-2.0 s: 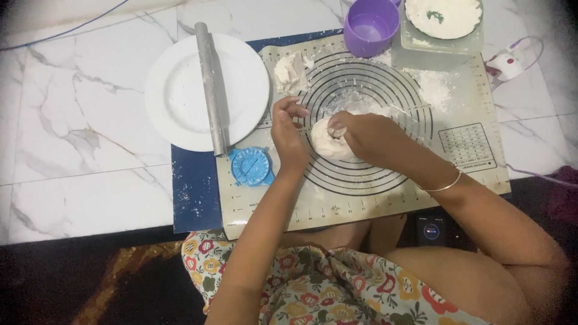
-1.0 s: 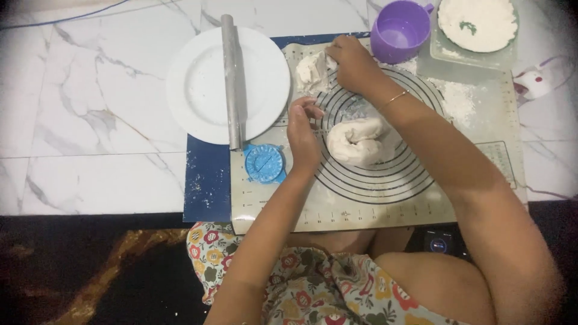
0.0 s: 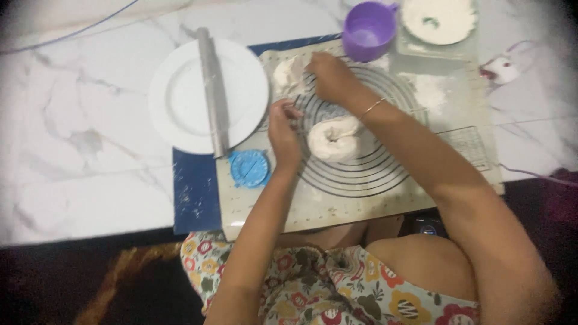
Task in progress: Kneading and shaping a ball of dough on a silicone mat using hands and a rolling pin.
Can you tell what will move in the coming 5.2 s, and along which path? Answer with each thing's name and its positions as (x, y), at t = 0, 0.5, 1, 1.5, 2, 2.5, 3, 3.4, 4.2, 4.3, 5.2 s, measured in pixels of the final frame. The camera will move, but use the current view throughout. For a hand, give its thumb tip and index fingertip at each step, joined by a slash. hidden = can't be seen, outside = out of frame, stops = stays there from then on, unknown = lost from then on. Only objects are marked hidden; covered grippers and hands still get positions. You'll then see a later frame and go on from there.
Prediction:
left hand: (278, 110)/(294, 101) (271, 110)/(293, 102) (268, 109)/(291, 104) (275, 111)/(293, 104) (273, 110)/(291, 103) (266, 112)/(289, 107) stops
right hand: (321, 77)/(309, 71) (327, 85)/(317, 87) (335, 84)/(326, 87) (314, 66)/(305, 64) (340, 94)/(325, 94) (351, 111)/(341, 113) (324, 164)/(324, 145) (323, 163)/(325, 151) (328, 167)/(339, 158) (329, 166)/(335, 161) (346, 167)/(340, 167)

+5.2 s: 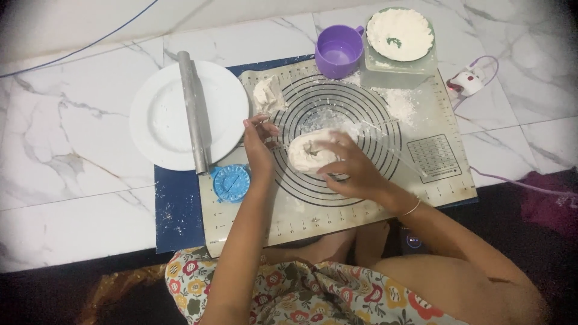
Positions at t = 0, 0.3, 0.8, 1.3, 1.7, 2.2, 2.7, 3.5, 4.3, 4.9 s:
left hand: (241, 121)/(267, 118) (243, 121)/(268, 118) (241, 121)/(267, 117) (239, 120)/(266, 116) (239, 119)/(266, 115) (238, 120)/(264, 116) (236, 120)/(264, 116) (231, 121)/(255, 115) (236, 125)/(258, 117) (336, 148)/(310, 128)
right hand: (325, 174)/(319, 174) (319, 172)/(319, 170) (323, 171)/(336, 143) (287, 166)/(293, 134) (288, 167)/(300, 135) (288, 167)/(301, 136) (288, 172)/(302, 131) (286, 151)/(295, 137) (285, 152)/(295, 138) (309, 153)/(313, 111)

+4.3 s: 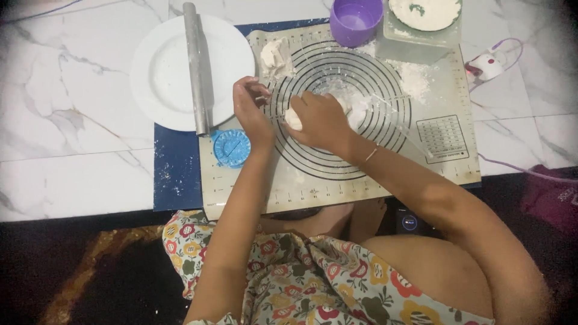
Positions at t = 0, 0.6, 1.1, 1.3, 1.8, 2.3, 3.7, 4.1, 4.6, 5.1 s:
large ball of white dough: (312, 116) (323, 114) (320, 115) (320, 114) (320, 113) (321, 112) (319, 105) (318, 104) (315, 103) (281, 78)
left hand: (234, 87)/(259, 80) (339, 120)/(313, 98) (327, 90)/(316, 95) (323, 88)/(315, 96) (320, 87)/(313, 96) (320, 85)/(313, 97) (365, 113)/(339, 96) (360, 108)/(343, 94) (365, 109)/(340, 101) (244, 51)/(277, 58)
right hand: (286, 122)/(297, 107) (311, 124)/(318, 78) (302, 132)/(320, 97) (299, 131)/(321, 101) (300, 125)/(322, 104) (302, 121)/(325, 105) (356, 91)/(352, 79) (356, 93)/(352, 83) (360, 87)/(357, 79) (359, 88)/(354, 89)

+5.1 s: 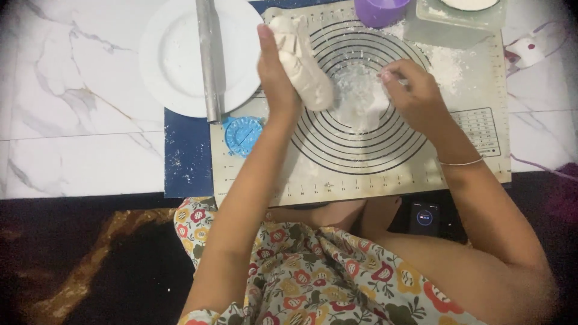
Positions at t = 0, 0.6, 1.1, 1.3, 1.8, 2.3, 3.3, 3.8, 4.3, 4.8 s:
large ball of white dough: (301, 66) (342, 102) (347, 110) (352, 109) (356, 103) (354, 96) (351, 96) (352, 92) (353, 89) (348, 95)
left hand: (262, 35)/(298, 44) (264, 71)/(271, 44) (276, 76)/(294, 54) (276, 74)/(295, 55) (280, 72)/(301, 61) (281, 69)/(300, 59) (349, 84)/(342, 87) (346, 78)/(342, 85) (347, 77)/(342, 84) (348, 90)/(331, 80)
right hand: (385, 78)/(379, 80) (338, 114)/(348, 92) (316, 129)/(323, 87) (306, 127)/(323, 97) (305, 118)/(330, 99) (302, 110)/(329, 95) (334, 90)/(357, 87) (332, 87)/(354, 85) (335, 88)/(356, 81) (384, 71)/(358, 70)

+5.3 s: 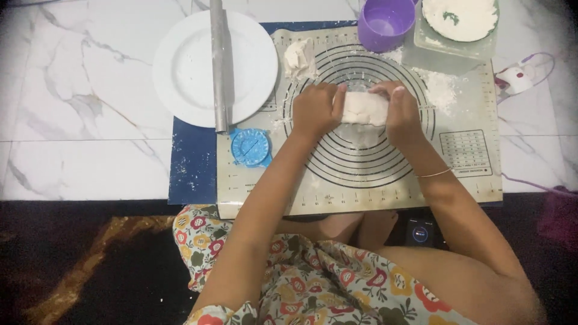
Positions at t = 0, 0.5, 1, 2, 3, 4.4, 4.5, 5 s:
large ball of white dough: (360, 107) (357, 112) (350, 112) (339, 138) (343, 133) (367, 121) (364, 124) (348, 118)
left hand: (345, 85)/(335, 98) (343, 87)/(337, 107) (329, 81)/(333, 102) (307, 93)/(303, 83) (332, 153)/(338, 101) (374, 141)/(362, 108) (375, 146)/(365, 108) (341, 97)/(348, 109)
right hand: (407, 90)/(372, 93) (379, 97)/(372, 92) (345, 129)/(354, 94) (341, 153)/(333, 121) (334, 157)/(343, 110) (374, 107)/(373, 99) (362, 111)/(364, 102) (350, 112)/(350, 114)

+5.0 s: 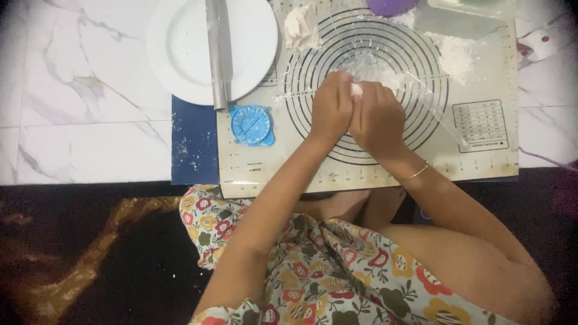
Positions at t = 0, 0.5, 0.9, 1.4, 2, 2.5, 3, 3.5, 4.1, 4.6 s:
left hand: (347, 76)/(355, 89) (345, 67)/(350, 90) (336, 68)/(344, 94) (340, 68)/(346, 93) (363, 96)/(357, 80) (369, 79)/(356, 89) (364, 78)/(352, 91) (369, 79)/(360, 80) (370, 82)/(358, 85) (366, 77)/(353, 85)
right hand: (357, 92)/(357, 94) (354, 85)/(363, 100) (353, 81)/(361, 103) (353, 79)/(360, 104) (364, 101)/(364, 85) (367, 72)/(367, 97) (371, 66)/(369, 98) (373, 69)/(379, 93) (360, 81)/(362, 75) (364, 73)/(365, 91)

